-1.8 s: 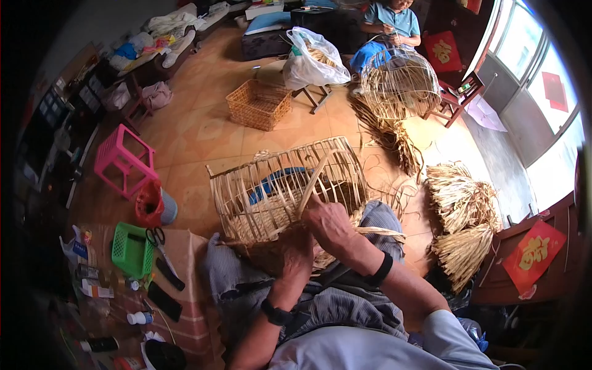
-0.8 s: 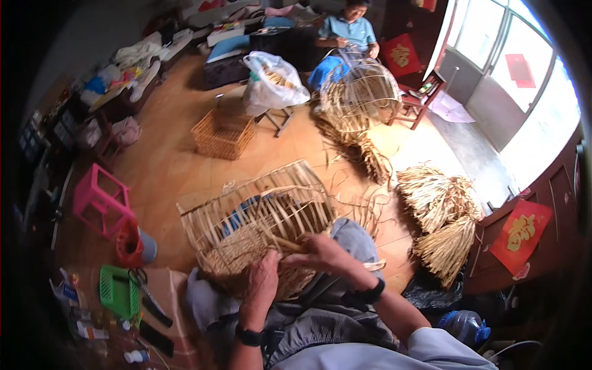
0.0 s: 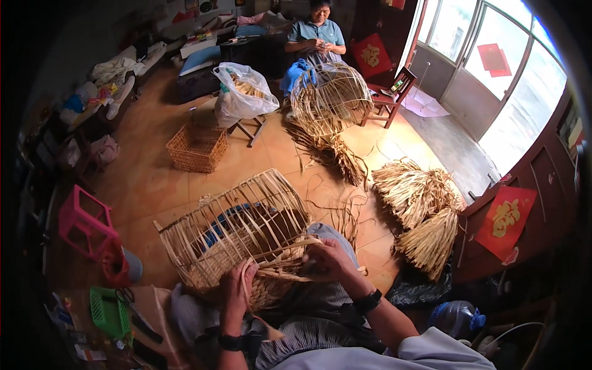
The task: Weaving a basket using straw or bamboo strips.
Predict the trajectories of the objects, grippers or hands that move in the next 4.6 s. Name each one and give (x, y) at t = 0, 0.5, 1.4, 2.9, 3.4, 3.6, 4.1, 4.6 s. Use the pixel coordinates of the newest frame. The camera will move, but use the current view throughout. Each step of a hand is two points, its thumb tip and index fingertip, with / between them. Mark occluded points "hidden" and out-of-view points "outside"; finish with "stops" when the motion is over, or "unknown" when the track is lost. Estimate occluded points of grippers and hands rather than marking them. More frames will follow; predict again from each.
long flat straw strip: hidden hidden hidden (342, 250) (348, 243) (354, 234) (381, 231) (346, 233)
left hand: (256, 265)/(253, 264) (257, 266)/(251, 259) (255, 269)/(247, 262) (228, 277)/(225, 273) (232, 276)/(231, 275) (235, 274)/(233, 273) (240, 272)/(240, 264) (256, 264)/(251, 256)
right hand: (310, 241)/(304, 251) (303, 269)/(315, 276) (318, 253)/(324, 254) (341, 304)/(345, 298) (357, 278)/(355, 275) (371, 260)/(369, 255) (415, 211)/(413, 204) (277, 253)/(278, 249)

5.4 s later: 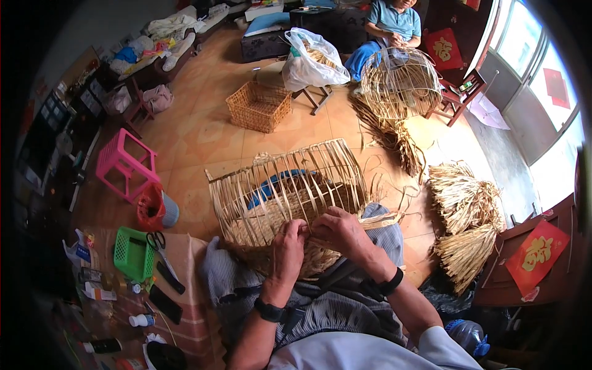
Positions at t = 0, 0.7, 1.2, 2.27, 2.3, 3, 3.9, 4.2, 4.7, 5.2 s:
long flat straw strip: (368, 220) (362, 222) (358, 225) (373, 201) (372, 202) (354, 178) hidden hidden hidden hidden
left hand: (303, 233)/(302, 223) (308, 232)/(310, 222) (307, 233)/(313, 227) (312, 237)/(307, 232) (311, 237)/(307, 232) (314, 242)/(307, 222) (315, 245)/(314, 230) (317, 246)/(315, 229) (325, 226)/(315, 234) (276, 237)/(273, 245)
right hand: (316, 242)/(317, 229) (330, 246)/(336, 237) (330, 264)/(333, 258) (358, 238)/(355, 227) (333, 247)/(334, 233) (306, 204)/(305, 206) (318, 225)/(319, 209) (336, 219)/(341, 214) (331, 226)/(342, 218) (290, 244)/(299, 239)

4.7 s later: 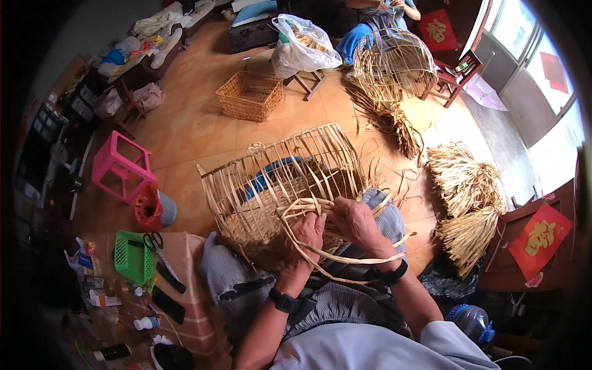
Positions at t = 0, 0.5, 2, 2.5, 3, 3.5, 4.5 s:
left hand: (323, 215)/(314, 224) (273, 230)/(272, 237) (283, 235)/(280, 225) (279, 238)/(284, 234) (273, 236)/(280, 222) (278, 235)/(279, 228) (280, 252)/(284, 235)
right hand: (329, 215)/(340, 206) (287, 236)/(296, 230) (430, 199)/(423, 206) (421, 215)/(413, 223) (415, 218)/(415, 242) (308, 264)/(313, 252) (368, 260)/(366, 275)

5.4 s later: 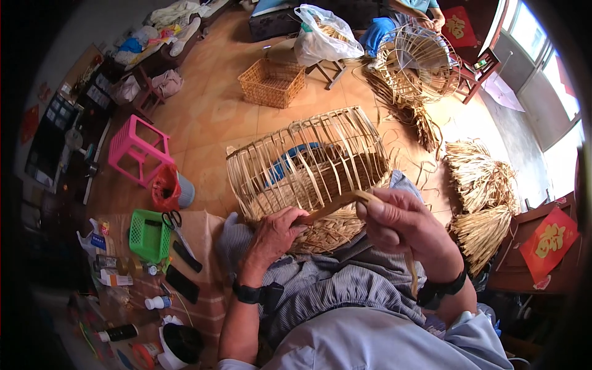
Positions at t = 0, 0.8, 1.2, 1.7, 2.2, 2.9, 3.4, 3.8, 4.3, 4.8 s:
left hand: (302, 230)/(304, 214) (307, 225)/(299, 215) (299, 221)/(297, 214) (292, 223)/(295, 213) (295, 223)/(297, 211) (303, 218)/(299, 207) (305, 218)/(302, 211) (304, 216)/(295, 196) (307, 222)/(304, 209) (306, 221)/(304, 218)
right hand: (373, 201)/(360, 216) (484, 111)/(466, 107) (320, 224)/(328, 213) (311, 236)/(308, 227) (300, 226)/(294, 213) (308, 220)/(317, 210) (301, 203)/(303, 203) (301, 165)/(298, 167) (288, 185)/(299, 184) (298, 189)/(301, 185)

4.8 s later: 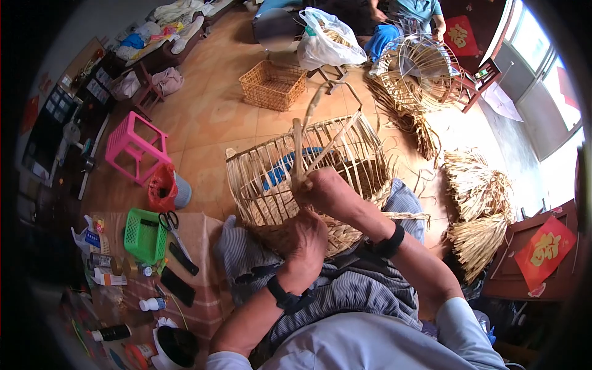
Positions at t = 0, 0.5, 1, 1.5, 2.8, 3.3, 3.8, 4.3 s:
left hand: (306, 226)/(304, 223) (304, 232)/(302, 221) (305, 226)/(310, 218) (303, 225)/(308, 214) (281, 227)/(287, 211) (259, 230)/(266, 218) (293, 230)/(300, 211) (308, 217)/(315, 206)
right hand: (300, 194)/(303, 190) (305, 198)/(302, 195) (307, 202)/(305, 194) (345, 211)/(352, 203) (373, 237)/(369, 237) (398, 217)/(396, 222) (439, 215)/(445, 227) (336, 239)/(345, 223)

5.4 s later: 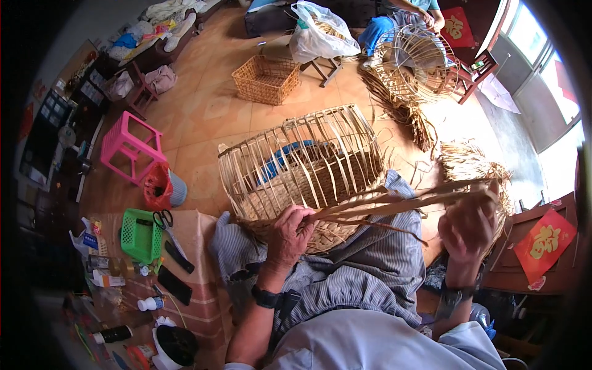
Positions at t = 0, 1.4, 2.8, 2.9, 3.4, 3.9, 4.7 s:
left hand: (315, 221)/(312, 213) (329, 229)/(309, 197) (327, 231)/(317, 208) (327, 232)/(318, 207) (326, 232)/(318, 212) (330, 232)/(321, 212) (325, 230)/(312, 199)
right hand: (479, 197)/(456, 193) (299, 185)/(297, 180) (309, 200)/(309, 190) (309, 201)/(311, 193) (307, 201)/(309, 182) (323, 202)/(323, 183) (360, 181)/(367, 184)

